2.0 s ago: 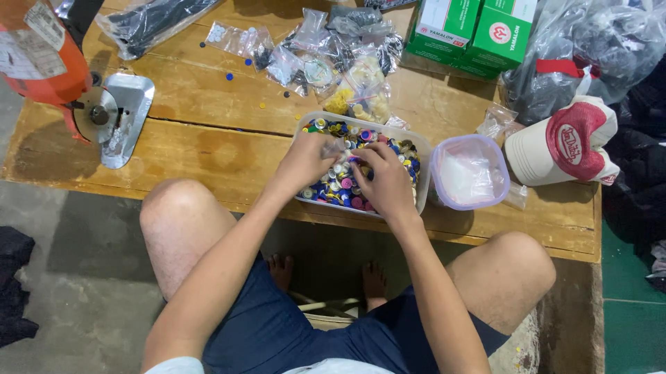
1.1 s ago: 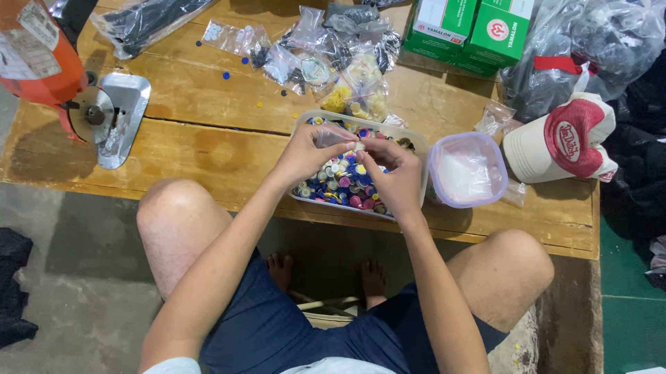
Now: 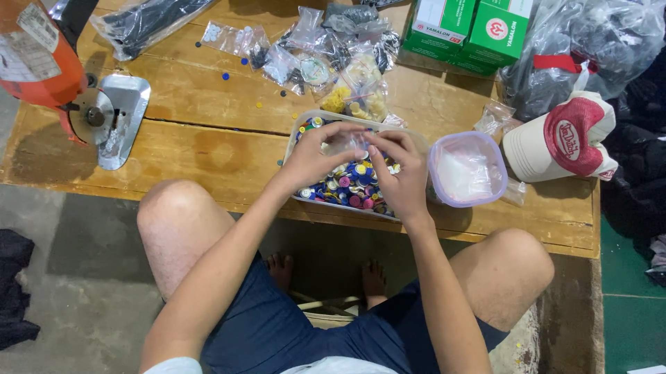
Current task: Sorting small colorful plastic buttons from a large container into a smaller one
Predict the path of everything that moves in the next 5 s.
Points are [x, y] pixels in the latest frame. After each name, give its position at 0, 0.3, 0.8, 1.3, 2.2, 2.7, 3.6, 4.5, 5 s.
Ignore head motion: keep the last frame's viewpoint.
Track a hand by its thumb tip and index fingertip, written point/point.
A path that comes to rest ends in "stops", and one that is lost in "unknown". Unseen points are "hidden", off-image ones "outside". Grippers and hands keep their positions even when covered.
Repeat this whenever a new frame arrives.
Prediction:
small clear plastic bag: [344, 143] [335, 131] [340, 142] [332, 132] [336, 162] [332, 159] [329, 141] [346, 147] [339, 133]
white button: hidden hidden hidden hidden hidden hidden [359, 150] [369, 141] hidden
left hand: [367, 156]/[367, 127] [344, 133]/[343, 132] [345, 141]/[346, 146] [347, 141]/[338, 137] [342, 174]/[343, 159] [334, 167]/[339, 159] [353, 148]/[354, 140] [367, 165]/[371, 126] [356, 138]/[358, 124]
right hand: [371, 147]/[366, 134] [373, 160]/[381, 142] [368, 162]/[364, 153] [365, 162]/[358, 147] [367, 173]/[362, 165] [352, 170]/[359, 163] [361, 155]/[360, 139] [372, 146]/[375, 126] [379, 142]/[372, 127]

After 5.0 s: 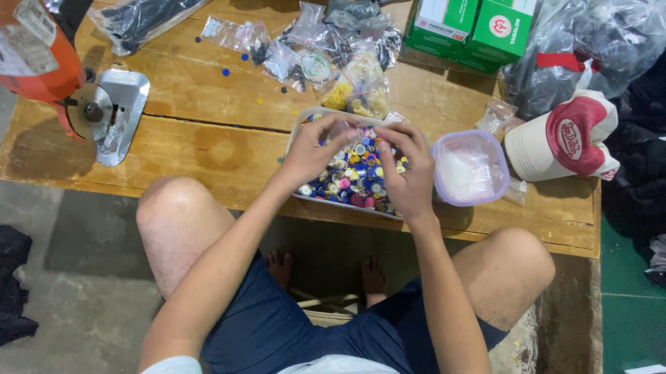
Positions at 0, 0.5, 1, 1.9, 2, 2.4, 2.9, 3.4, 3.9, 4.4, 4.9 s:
small clear plastic bag: [341, 131] [342, 157] [337, 149] [338, 141] [339, 141] [343, 146] [340, 143] [328, 144] [330, 150] [337, 159] [329, 165]
white button: hidden hidden hidden [369, 152] [367, 150] [396, 129] [370, 144] [382, 140] hidden hidden hidden
left hand: [358, 136]/[360, 122] [352, 171]/[353, 153] [345, 158]/[349, 149] [356, 147]/[360, 137] [358, 148]/[362, 137] [354, 150]/[359, 138] [349, 141]/[357, 138] [335, 152]/[339, 139] [336, 154]/[342, 143] [340, 164]/[345, 159] [330, 172]/[336, 164]
right hand: [382, 140]/[375, 125] [365, 178]/[362, 171] [374, 167]/[366, 156] [373, 157]/[374, 145] [370, 156]/[374, 143] [396, 137]/[402, 124] [368, 151]/[370, 134] [381, 144]/[385, 134] [374, 153]/[373, 145] [358, 170]/[353, 160] [346, 193]/[336, 181]

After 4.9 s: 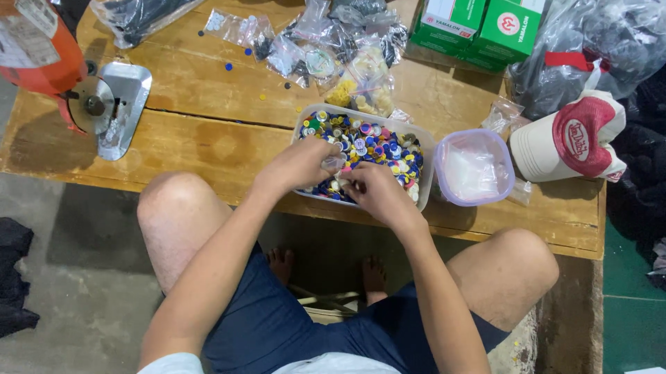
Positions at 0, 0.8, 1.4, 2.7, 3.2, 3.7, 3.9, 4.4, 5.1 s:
small clear plastic bag: [332, 163] [332, 161] [329, 140] [362, 151] [360, 149] [352, 126] [337, 125] [336, 167] [332, 175]
cream button: [344, 179] [341, 184] [348, 155] [383, 143] [383, 142] hidden hidden hidden hidden
left hand: [333, 170]/[339, 162] [333, 171]/[339, 159] [345, 148]/[351, 139] [366, 140]/[380, 138] [376, 167]/[383, 130] [357, 126]/[367, 112] [337, 115]/[346, 113] [334, 191]/[347, 159] [330, 186]/[339, 175]
right hand: [348, 191]/[339, 179] [345, 192]/[343, 176] [346, 165]/[353, 153] [382, 150]/[385, 135] [386, 149]/[385, 132] [395, 145]/[386, 128] [356, 174]/[349, 166] [375, 160]/[366, 152] [367, 186]/[367, 178]

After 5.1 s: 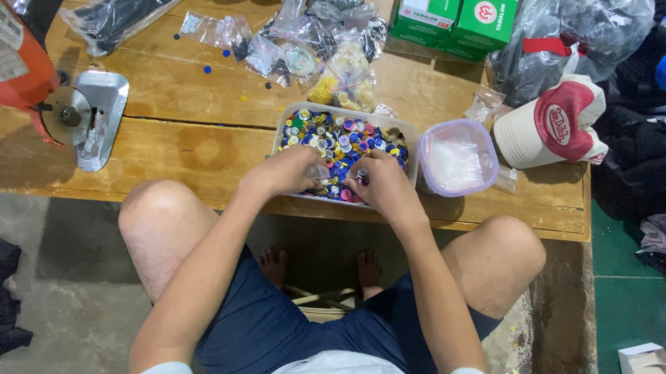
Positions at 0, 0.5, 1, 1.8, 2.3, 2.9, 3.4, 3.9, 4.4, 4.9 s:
small clear plastic bag: [317, 172] [335, 153] [329, 140] [327, 140] [326, 140] [339, 153] [340, 151] [309, 121] [311, 160] [302, 140]
white button: hidden [355, 155] [363, 145] [366, 138] [357, 144] [357, 142] hidden hidden hidden hidden
left hand: [316, 184]/[324, 172] [346, 164]/[353, 157] [348, 144]/[356, 136] [350, 143]/[356, 134] [353, 148]/[352, 132] [359, 168]/[361, 149] [357, 163]/[357, 139] [334, 127]/[321, 118] [309, 173]/[318, 155] [305, 148]/[311, 145]
right hand: [353, 182]/[353, 174] [360, 156]/[353, 151] [369, 145]/[366, 135] [369, 140]/[369, 132] [361, 146]/[360, 138] [358, 147]/[359, 136] [357, 148]/[348, 139] [376, 141]/[378, 115] [357, 157]/[355, 150] [325, 172]/[321, 167]

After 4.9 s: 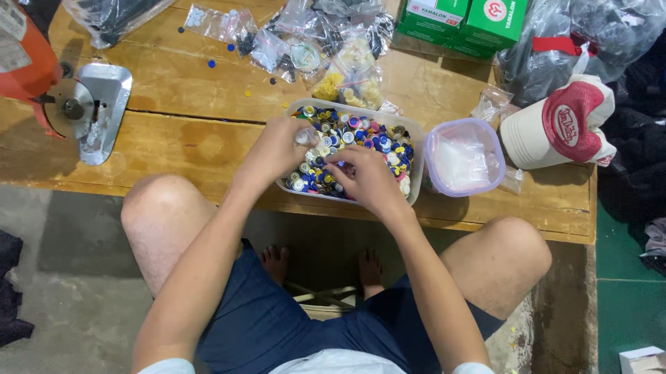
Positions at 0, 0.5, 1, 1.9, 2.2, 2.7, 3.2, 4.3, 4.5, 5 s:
small clear plastic bag: [306, 136] [300, 131] [297, 120] [308, 128] [332, 144] stops
few white buttons: hidden hidden hidden hidden [355, 152] [359, 150] [358, 147] [365, 140] [363, 139] [370, 144]
left hand: [309, 144]/[315, 141] [308, 137]/[311, 136] [313, 119]/[314, 114] [325, 130]/[330, 126] [353, 153]/[357, 146] [354, 149]/[357, 138] [354, 143]/[359, 133] stops
right hand: [330, 169]/[325, 164] [309, 180]/[307, 172] [293, 189]/[293, 178] [318, 169]/[313, 166] [361, 160]/[356, 148] [365, 158]/[361, 140] [365, 154]/[362, 136] [375, 143]/[370, 132] [374, 143]/[369, 131] [379, 139]/[375, 127]

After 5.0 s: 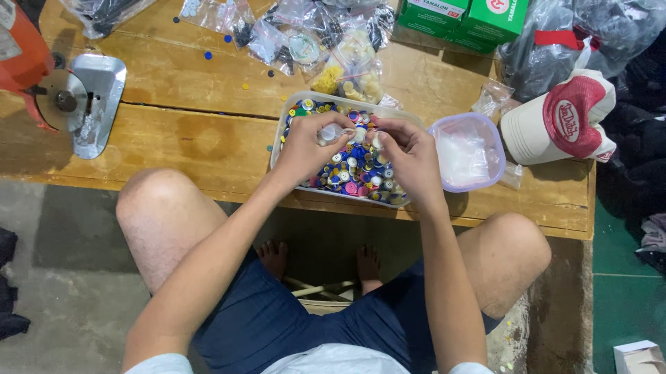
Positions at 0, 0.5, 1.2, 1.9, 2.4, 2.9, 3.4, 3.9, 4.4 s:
small clear plastic bag: [330, 133] [329, 131] [332, 138] [332, 136] [348, 136] [350, 143] [351, 136] stops
few white buttons: [369, 138] [371, 135] [362, 141] [363, 145] [382, 131] [374, 134] [367, 138] hidden hidden
left hand: [350, 136]/[357, 125] [349, 133]/[356, 123] [352, 141]/[359, 133] [358, 140]/[362, 129] [358, 141]/[364, 111] [366, 156]/[366, 109] [359, 148]/[364, 105] stops
right hand: [379, 133]/[375, 121] [383, 133]/[379, 119] [367, 151]/[356, 119] [366, 151]/[354, 124] [389, 137]/[378, 110] [384, 145]/[366, 113] [377, 140]/[358, 114] [373, 142]/[354, 116] [366, 135]/[364, 117]

